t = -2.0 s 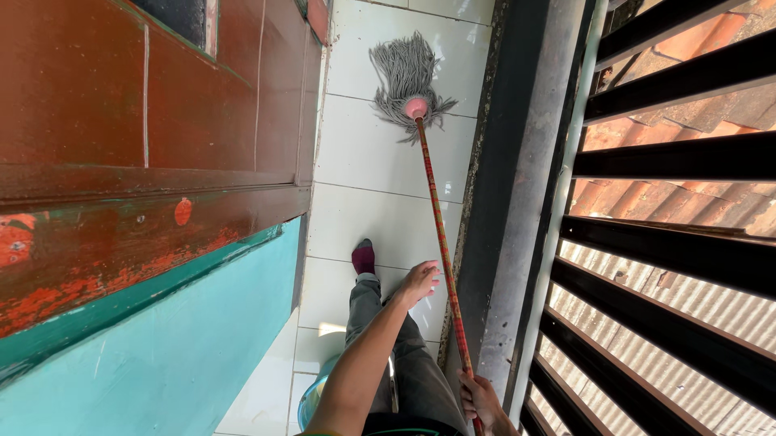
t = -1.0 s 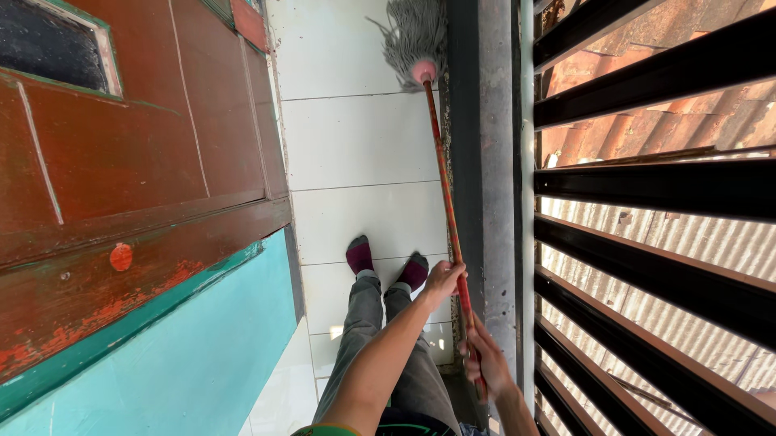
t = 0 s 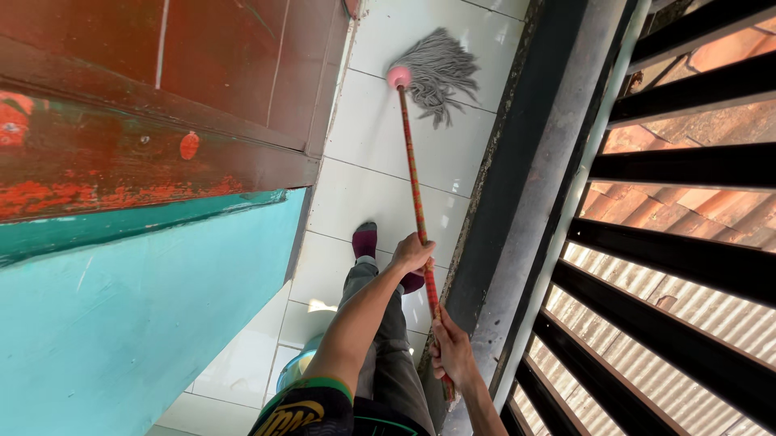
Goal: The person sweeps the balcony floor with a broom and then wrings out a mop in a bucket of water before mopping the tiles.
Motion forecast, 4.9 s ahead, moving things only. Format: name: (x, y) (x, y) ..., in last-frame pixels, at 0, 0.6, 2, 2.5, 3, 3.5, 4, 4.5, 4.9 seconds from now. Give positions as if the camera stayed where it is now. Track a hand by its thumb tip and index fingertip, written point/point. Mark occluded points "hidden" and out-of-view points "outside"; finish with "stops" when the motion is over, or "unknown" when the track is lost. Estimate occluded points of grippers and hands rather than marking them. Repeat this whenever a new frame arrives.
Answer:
string mop with red-orange handle and pink cap: (413, 179) (374, 156) outside outside outside (407, 35) outside (470, 123) (498, 65)
left hand: (434, 241)/(427, 244) (397, 217)/(389, 222) (403, 27)/(394, 31) (407, 73)/(407, 87) (390, 31)/(401, 50) (405, 113)/(406, 123) (426, 92)/(433, 100) (452, 228)/(452, 232) (478, 165)/(470, 163)
right hand: (438, 320)/(439, 303) (397, 305)/(405, 284) (406, 25)/outside (389, 138)/(408, 102) (418, 1)/outside (392, 193)/(397, 187) (439, 115)/(432, 117) (444, 277)/(427, 268) (481, 190)/(476, 179)

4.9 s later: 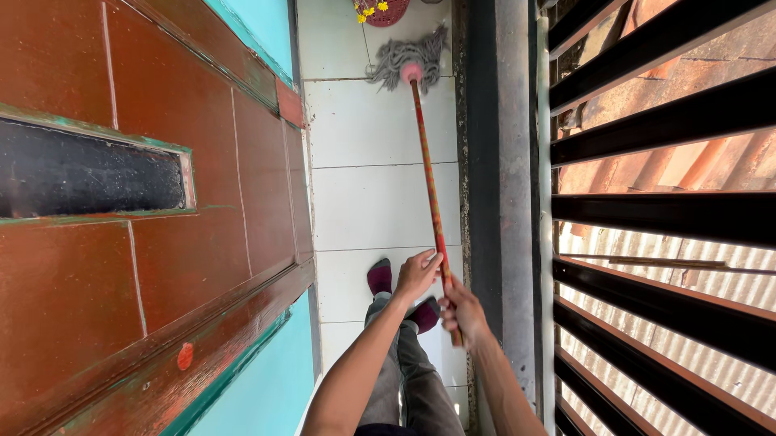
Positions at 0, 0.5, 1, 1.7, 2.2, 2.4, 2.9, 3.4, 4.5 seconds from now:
string mop with red-orange handle and pink cap: (428, 166) (436, 166) (453, 136) (463, 252) (409, 177) (379, 201) (366, 249) (350, 153) (358, 177)
left hand: (442, 254)/(437, 249) (446, 266)/(446, 274) (441, 264)/(443, 262) (486, 357)/(480, 346) (436, 246)/(430, 248) (425, 272)/(419, 270) (424, 328)/(423, 328) (398, 254)/(395, 251) (405, 261)/(380, 243)
right hand: (450, 284)/(444, 270) (445, 298)/(449, 281) (462, 247)/(462, 235) (484, 423)/(488, 405) (436, 315)/(438, 298) (437, 341)/(440, 322) (439, 397)/(442, 378) (404, 343)/(413, 315) (405, 302)/(407, 281)

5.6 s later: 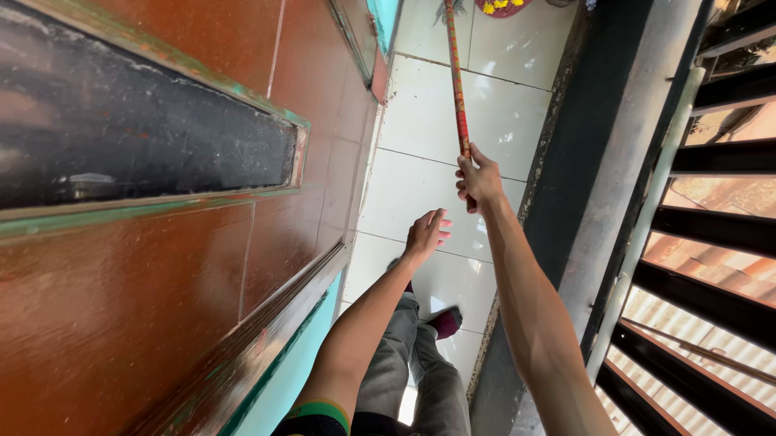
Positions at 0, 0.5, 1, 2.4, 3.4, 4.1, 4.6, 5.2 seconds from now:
string mop with red-orange handle and pink cap: (455, 63) (459, 180) (483, 138) (542, 314) (446, 370) (428, 354) (499, 365) (404, 345)
left hand: (440, 211)/(445, 213) (452, 261)/(446, 263) (461, 245)/(452, 239) (480, 410)/(478, 412) outside outside/(438, 423) (494, 431)/(476, 395) (428, 400)/(404, 377)
right hand: (459, 162)/(469, 147) (441, 361)/(453, 339) (463, 277)/(470, 260) outside/(502, 426) outside outside outside outside

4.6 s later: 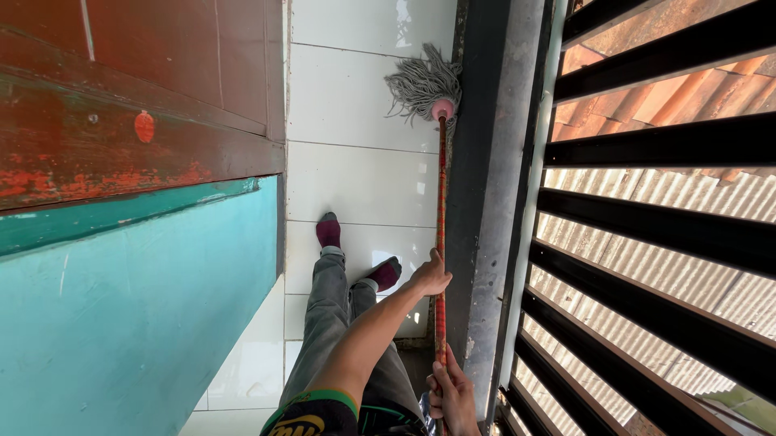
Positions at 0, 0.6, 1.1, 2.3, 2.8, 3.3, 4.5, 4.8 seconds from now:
string mop with red-orange handle and pink cap: (441, 200) (340, 190) (332, 170) (336, 7) outside outside (407, 184) (413, 204)
left hand: (449, 274)/(428, 249) (379, 256)/(352, 241) (369, 233)/(347, 224) (355, 159)/(352, 165) (346, 128)/(344, 136) (351, 175)/(349, 174) (422, 295)/(407, 272) (424, 313)/(416, 307)
right hand: (438, 364)/(446, 344) (406, 351)/(409, 322) (390, 345)/(396, 321) (367, 199)/(373, 168) (368, 88)/(373, 57) (355, 126)/(365, 99) (411, 328)/(406, 319) (414, 376)/(420, 353)

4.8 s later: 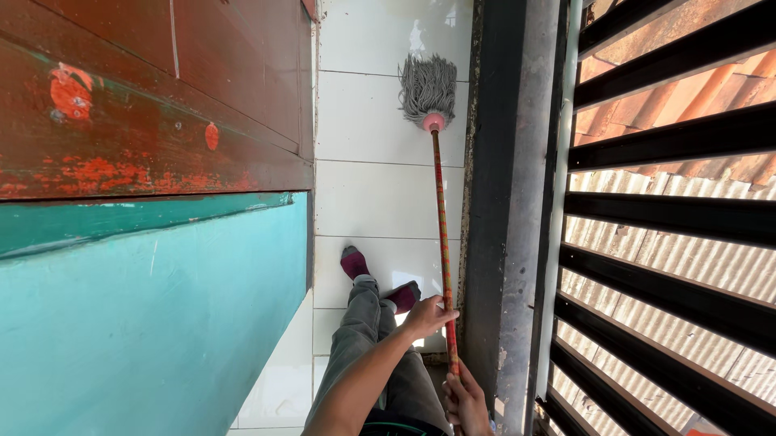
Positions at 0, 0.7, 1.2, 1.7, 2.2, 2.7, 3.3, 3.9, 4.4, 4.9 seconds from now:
string mop with red-orange handle and pink cap: (441, 208) (483, 102) (468, 222) (497, 199) (476, 259) (407, 239) (377, 236) (450, 220) (372, 213) (472, 204)
left hand: (457, 315)/(448, 310) (427, 283)/(424, 286) (459, 311)/(445, 294) (474, 276)/(468, 275) (481, 331)/(473, 331) (435, 302)/(424, 299) (414, 296)/(406, 297) (448, 290)/(430, 262) (406, 278)/(384, 262) (465, 288)/(451, 252)
right hand: (450, 377)/(455, 356) (490, 213)/(486, 200) (464, 389)/(449, 380) (491, 298)/(495, 284) (480, 401)/(481, 383) (438, 382)/(443, 352) (432, 373)/(429, 352) (440, 341)/(445, 322) (418, 329)/(420, 310) (455, 320)/(459, 307)

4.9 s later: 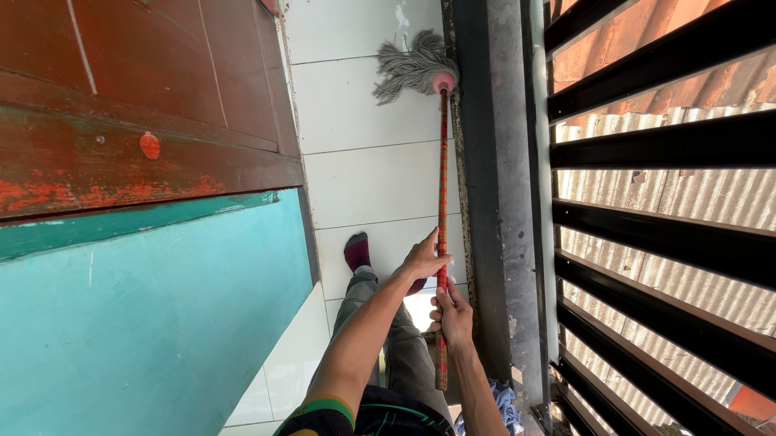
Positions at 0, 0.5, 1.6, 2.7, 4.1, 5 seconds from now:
string mop with red-orange handle and pink cap: (444, 170) (357, 173) (379, 126) (426, 79) outside outside
left hand: (450, 257)/(433, 222) (400, 243)/(373, 224) (402, 206)/(382, 182) (433, 165)/(415, 140) (464, 52)/(463, 67) (478, 49)/(484, 66)
right hand: (438, 290)/(444, 277) (404, 276)/(403, 259) (385, 243)/(389, 236) (405, 193)/(409, 190) (464, 62)/(452, 68) (481, 62)/(478, 64)

